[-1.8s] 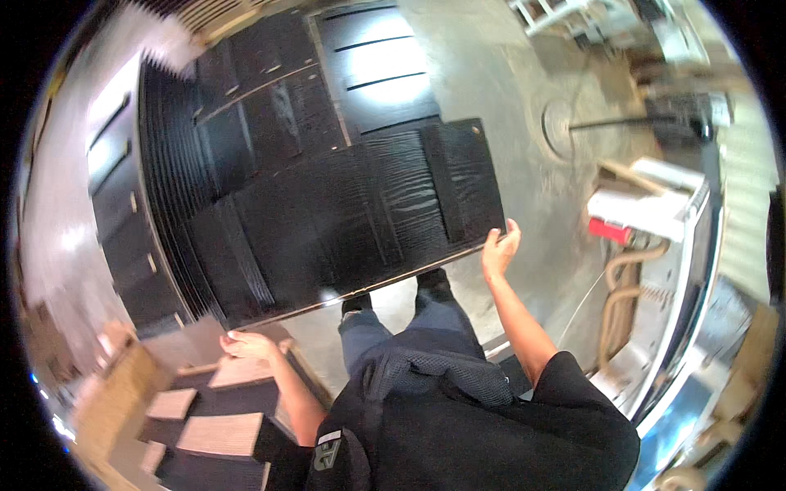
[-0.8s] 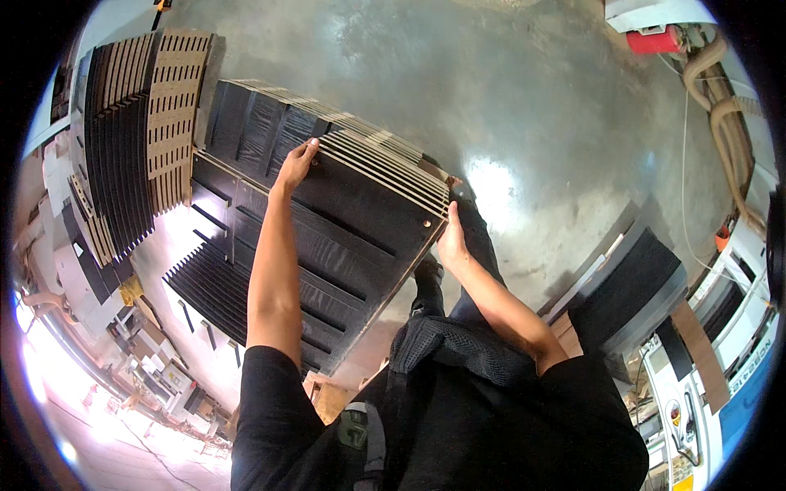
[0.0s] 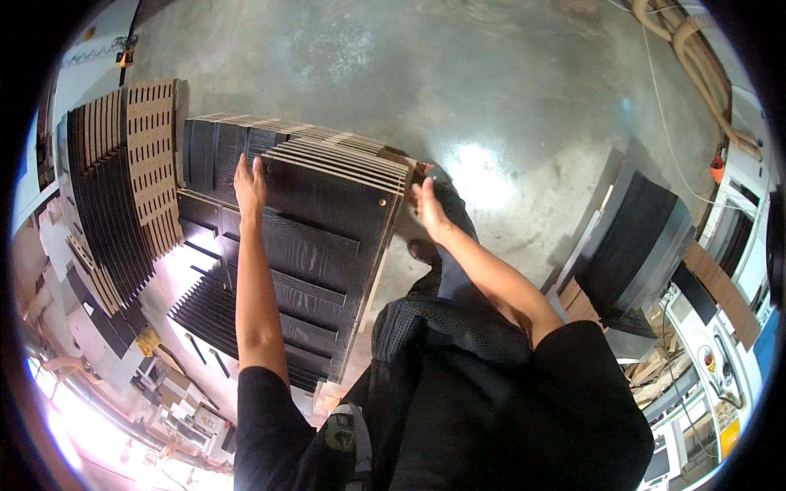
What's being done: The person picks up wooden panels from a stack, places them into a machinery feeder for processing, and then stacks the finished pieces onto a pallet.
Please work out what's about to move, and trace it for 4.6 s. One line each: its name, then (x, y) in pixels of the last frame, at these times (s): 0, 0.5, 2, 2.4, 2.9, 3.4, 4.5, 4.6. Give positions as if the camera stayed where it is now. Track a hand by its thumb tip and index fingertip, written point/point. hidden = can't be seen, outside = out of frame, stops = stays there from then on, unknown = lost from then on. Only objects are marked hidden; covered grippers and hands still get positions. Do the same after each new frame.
left hand: (259, 163)/(246, 159) (335, 347)/(322, 339) (507, 152)/(496, 146) (548, 96)/(538, 100) (710, 76)/(704, 76) (684, 101)/(677, 97) unknown
right hand: (430, 180)/(413, 187) (512, 252)/(504, 259) (621, 221)/(612, 220) (631, 222)/(623, 220) (664, 198)/(657, 196) (706, 205)/(698, 203) unknown

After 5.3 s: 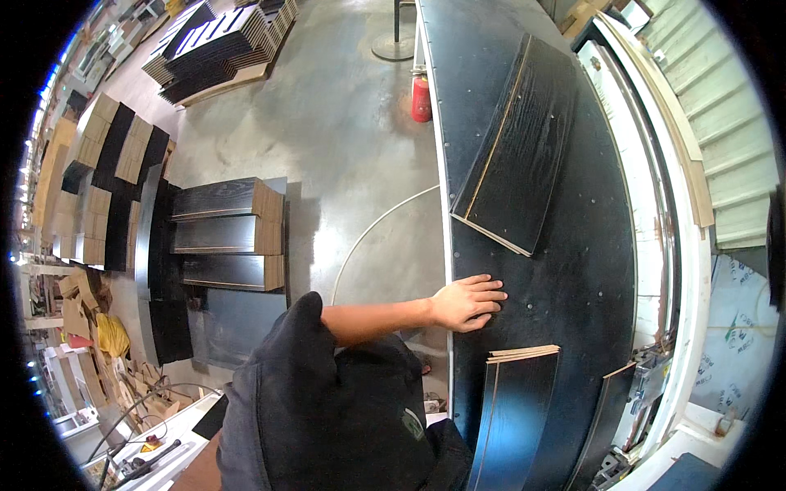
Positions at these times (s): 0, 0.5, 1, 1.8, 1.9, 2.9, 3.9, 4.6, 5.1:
narrow black wooden panel: (604, 417) (604, 417) (604, 417) (604, 417) (604, 417) (594, 398) (573, 350) (512, 183) (516, 146)
yellow-handled screwdriver: hidden hidden (547, 476) outside outside hidden hidden hidden hidden
left hand: (486, 316)/(496, 307) (489, 315)/(498, 302) (527, 313)/(530, 292) (579, 431)/(600, 416) (580, 432)/(601, 417) (576, 330)/(588, 311) (580, 238)/(566, 221) (514, 207)/(510, 168) (524, 161)/(521, 132)
right hand: (510, 460)/(505, 466) (523, 470)/(526, 472) (532, 473)/(532, 474) outside outside (567, 473)/(574, 476) (573, 447)/(562, 450) (491, 385)/(487, 364) (494, 455)/(515, 448)

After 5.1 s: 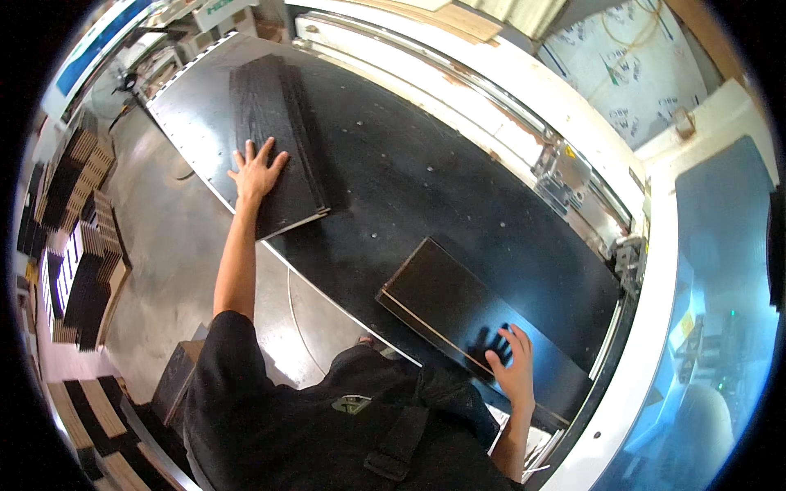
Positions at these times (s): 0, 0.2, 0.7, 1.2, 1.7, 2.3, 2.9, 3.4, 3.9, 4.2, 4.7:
narrow black wooden panel: (276, 153) (271, 141) (255, 144) (255, 144) (255, 144) (255, 144) (255, 144) (255, 144) (255, 144) (255, 144) hidden
narrow black wooden panel: (479, 325) (488, 329) (544, 275) (577, 249) (589, 250) (588, 242) (594, 245) (587, 243) outside hidden hidden
left hand: (286, 157)/(271, 141) (281, 152)/(267, 137) (456, 222)/(464, 200) (496, 220)/(505, 208) (520, 229)/(528, 213) (522, 228)/(524, 201) (522, 229)/(523, 202) (526, 230)/(519, 210) outside outside/(171, 476) unknown
right hand: (485, 354)/(500, 333) (484, 384)/(500, 363) (533, 304)/(544, 291) (568, 277)/(582, 265) (582, 288)/(598, 285) (575, 277)/(597, 287) (575, 278)/(597, 289) (580, 277)/(593, 281) (353, 350)/(348, 343) (285, 347)/(297, 350) (150, 271)/(167, 282)

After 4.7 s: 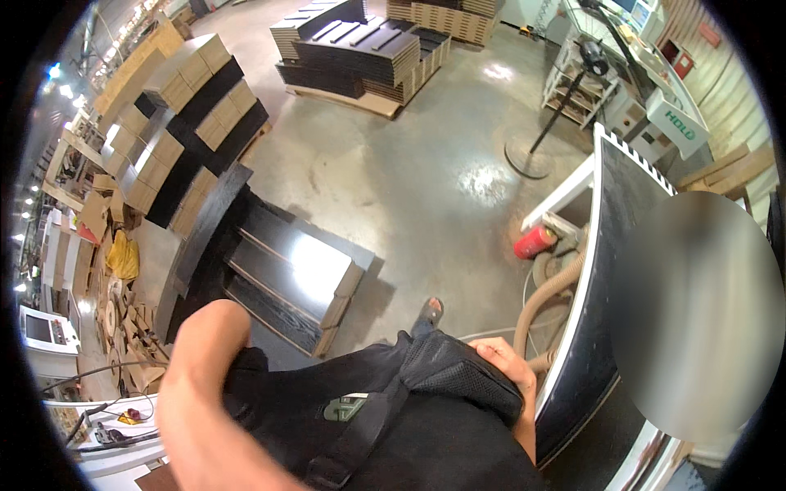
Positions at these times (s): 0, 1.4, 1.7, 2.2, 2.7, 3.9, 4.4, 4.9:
left hand: outside outside (413, 1)/(419, 2) (383, 86)/(389, 93) (363, 82)/(366, 89) (358, 79)/(360, 87) (358, 78)/(359, 86) unknown
right hand: (479, 349)/(464, 356) (480, 58)/(483, 63) (432, 20)/(431, 23) (441, 52)/(445, 59) (437, 63)/(435, 72) (434, 69)/(435, 79) (432, 66)/(434, 77) (433, 62)/(434, 74)

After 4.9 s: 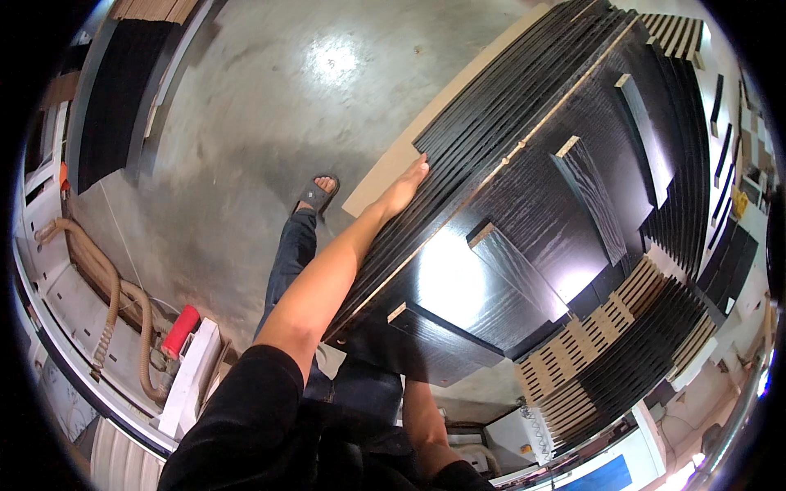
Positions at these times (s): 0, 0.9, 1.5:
right hand: (435, 335)/(417, 321) (394, 366)/(380, 356) (367, 381)/(362, 370)

